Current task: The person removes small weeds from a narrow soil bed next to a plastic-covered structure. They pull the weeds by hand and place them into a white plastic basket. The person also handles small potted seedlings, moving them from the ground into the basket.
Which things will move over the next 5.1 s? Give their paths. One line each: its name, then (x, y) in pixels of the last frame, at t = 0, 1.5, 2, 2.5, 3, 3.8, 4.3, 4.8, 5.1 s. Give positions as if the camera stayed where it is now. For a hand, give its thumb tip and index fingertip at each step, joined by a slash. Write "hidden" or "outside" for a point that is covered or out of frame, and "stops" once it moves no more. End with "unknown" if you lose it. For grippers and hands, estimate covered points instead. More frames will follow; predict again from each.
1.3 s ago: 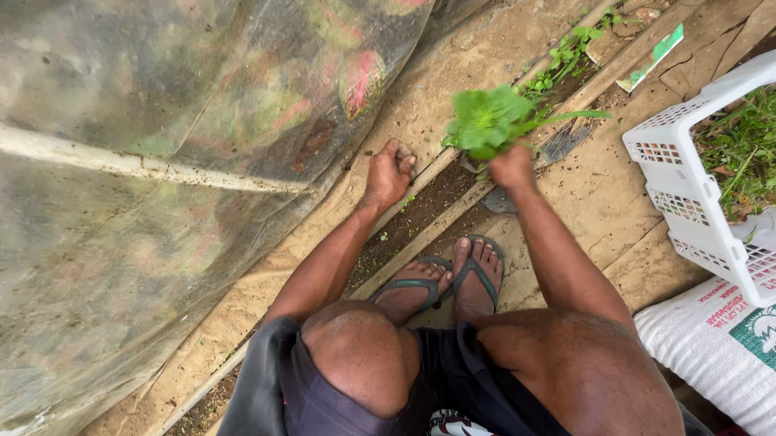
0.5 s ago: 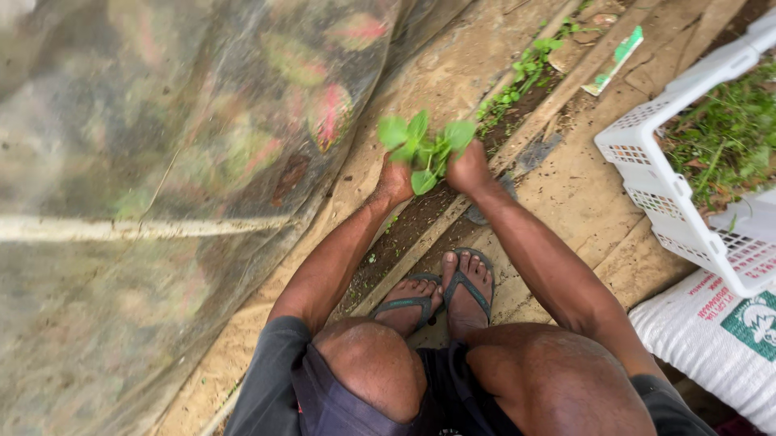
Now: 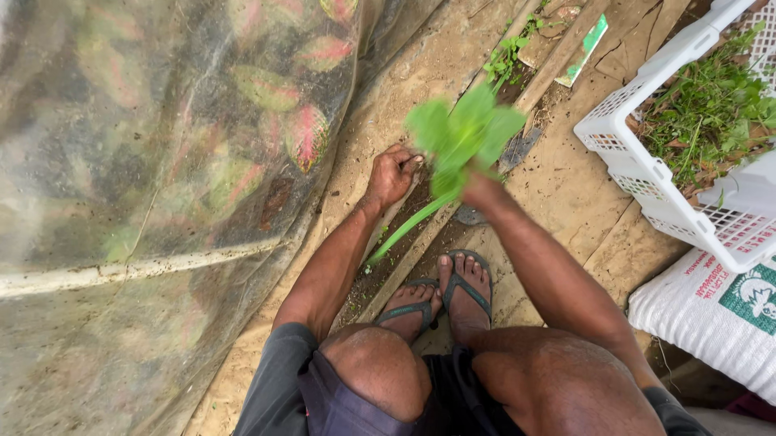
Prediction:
large bunch of broad-leaved weeds: (461, 139) (465, 73) (495, 69) (524, 66) (482, 79) (524, 78) (517, 94) (507, 137) (775, 105)
left hand: (409, 163)/(423, 154) (394, 160)/(394, 161) (419, 122)/(415, 117) (441, 110)/(447, 109) (451, 113)/(456, 106) (436, 134)/(442, 121) (467, 168)/(469, 152) (510, 161)/(514, 156) (719, 135)/outside
right hand: (436, 156)/(441, 145) (472, 113)/(478, 101) (470, 106)/(478, 92) (504, 116)/(502, 102) (477, 122)/(480, 111) (508, 122)/(509, 104) (496, 134)/(503, 130) (510, 171)/(510, 164) outside

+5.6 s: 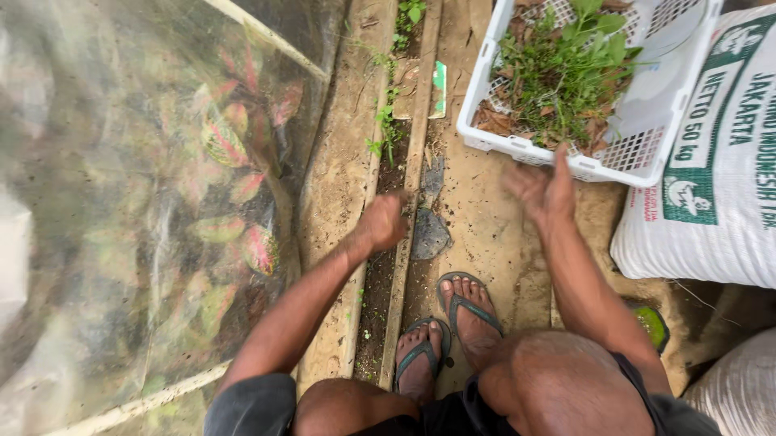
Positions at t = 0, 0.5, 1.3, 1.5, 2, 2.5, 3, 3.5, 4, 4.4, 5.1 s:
white plastic basket: (584, 87) (607, 10) stops
small tuft of grassy weeds: (387, 127) (387, 127) (387, 127) (387, 127) (387, 127) (390, 125) (378, 128) (360, 118) (362, 114) (359, 94) (370, 84)
left hand: (401, 222)/(410, 196) (416, 296)/(398, 265) (420, 201)/(396, 191) (383, 174)/(376, 164) (383, 135)/(381, 137) (379, 124)/(391, 112) (383, 134)/(386, 106) (367, 121)/(367, 124) (362, 120)/(361, 107) (371, 94)/(370, 91) (380, 82)/(374, 86)
right hand: (565, 149)/(553, 160) (433, 155)/(438, 135) (560, 44)/(561, 43) (485, 159)/(485, 155) (516, 178)/(520, 174) (506, 215)/(510, 211) (462, 140)/(472, 134) (405, 133)/(397, 110) (403, 86)/(406, 89) (399, 92)/(397, 101) (409, 48)/(405, 42)

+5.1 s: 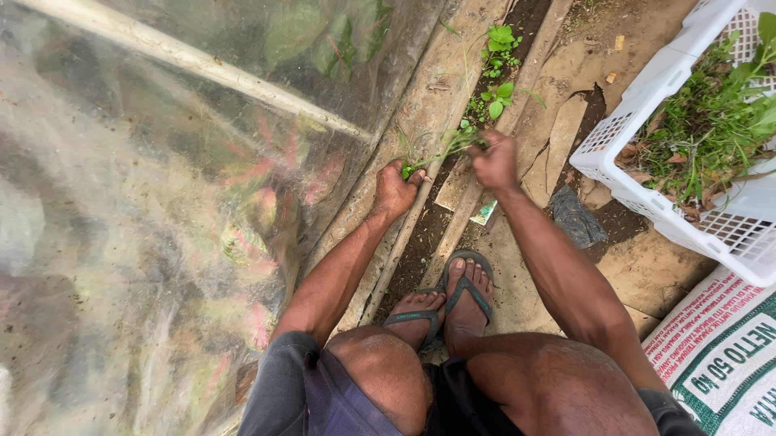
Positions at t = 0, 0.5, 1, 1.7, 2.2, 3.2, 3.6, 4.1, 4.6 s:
green and white cardboard scrap: (468, 196) (468, 196) (468, 196) (474, 181) (421, 145) outside (758, 122) stops
black plastic seedling bag: (577, 218) (577, 218) (577, 218) (566, 212) (555, 241) (754, 112) outside stops
small tuft of grassy weeds: (412, 168) (455, 181) (498, 184) hidden hidden hidden hidden hidden hidden
small bunch of round-leaved weeds: (496, 99) (496, 99) (496, 99) (496, 99) (496, 99) (496, 99) (496, 99) (493, 82) (512, 83)
left hand: (424, 172)/(416, 169) (444, 181)/(445, 175) (494, 204)/(496, 185) (468, 155)/(473, 134) (423, 142)/(422, 129) (429, 133)/(435, 120) (430, 150)/(432, 132) (443, 151)/(440, 135) (435, 152)/(429, 137)
right hand: (469, 146)/(466, 137) (485, 174)/(494, 157) (497, 193)/(501, 189) (564, 227)/(592, 222) (579, 255)/(580, 255) outside (463, 136)/(460, 121) (475, 126)/(483, 104) (515, 98)/(515, 94)

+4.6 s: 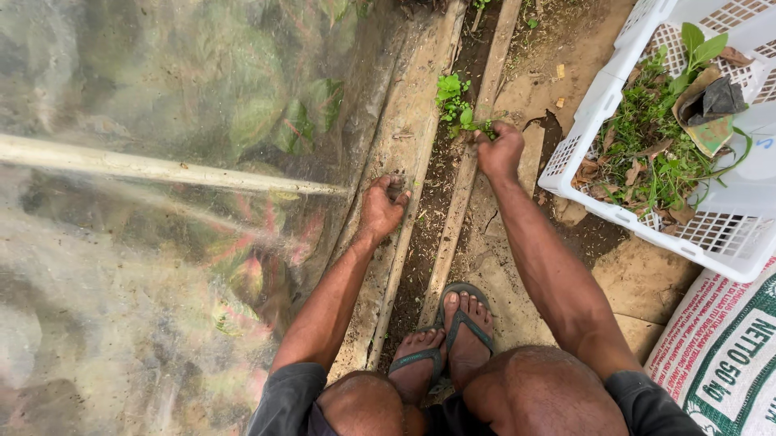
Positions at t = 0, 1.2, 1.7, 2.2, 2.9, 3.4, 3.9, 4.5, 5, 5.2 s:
small bunch of round-leaved weeds: (468, 122) (444, 93) (453, 80) (442, 85) (443, 93) (448, 72) (462, 104) (439, 124) (440, 135) (442, 137)
left hand: (408, 195)/(401, 182) (416, 196)/(410, 183) (416, 196)/(412, 183) (423, 180)/(417, 165) (431, 184)/(429, 169) (428, 178)/(425, 166) (421, 176)/(418, 164) (414, 185)/(410, 174) stops
right hand: (474, 134)/(474, 130) (440, 115)/(446, 105) (475, 100)/(477, 73) (436, 110)/(450, 82) (458, 113)/(457, 93) (459, 84)/(452, 73) (464, 127)/(469, 108) (440, 140)/(440, 131) (441, 152)/(441, 140) (445, 154)/(441, 146)

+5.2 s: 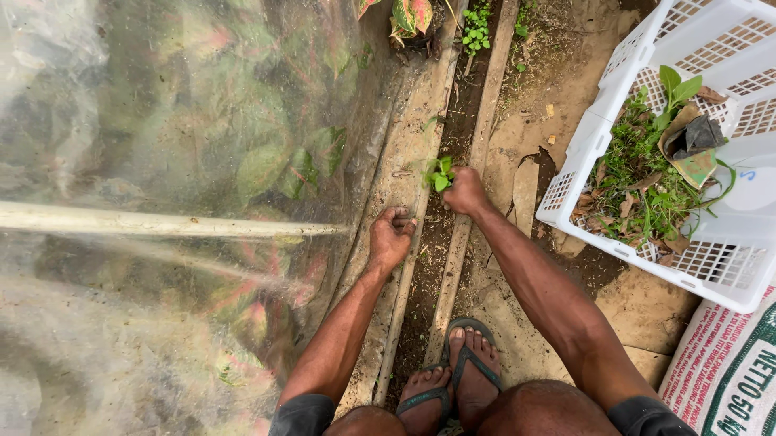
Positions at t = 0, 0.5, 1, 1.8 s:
small bunch of round-leaved weeds: (440, 174) (425, 179) (666, 168) hidden
left hand: (413, 223)/(408, 213) (406, 230)/(406, 218) (417, 219)/(415, 214) (600, 228)/(639, 192)
right hand: (444, 190)/(439, 182) (434, 194)/(433, 188) (633, 182)/(669, 158) (622, 294)/(625, 297)

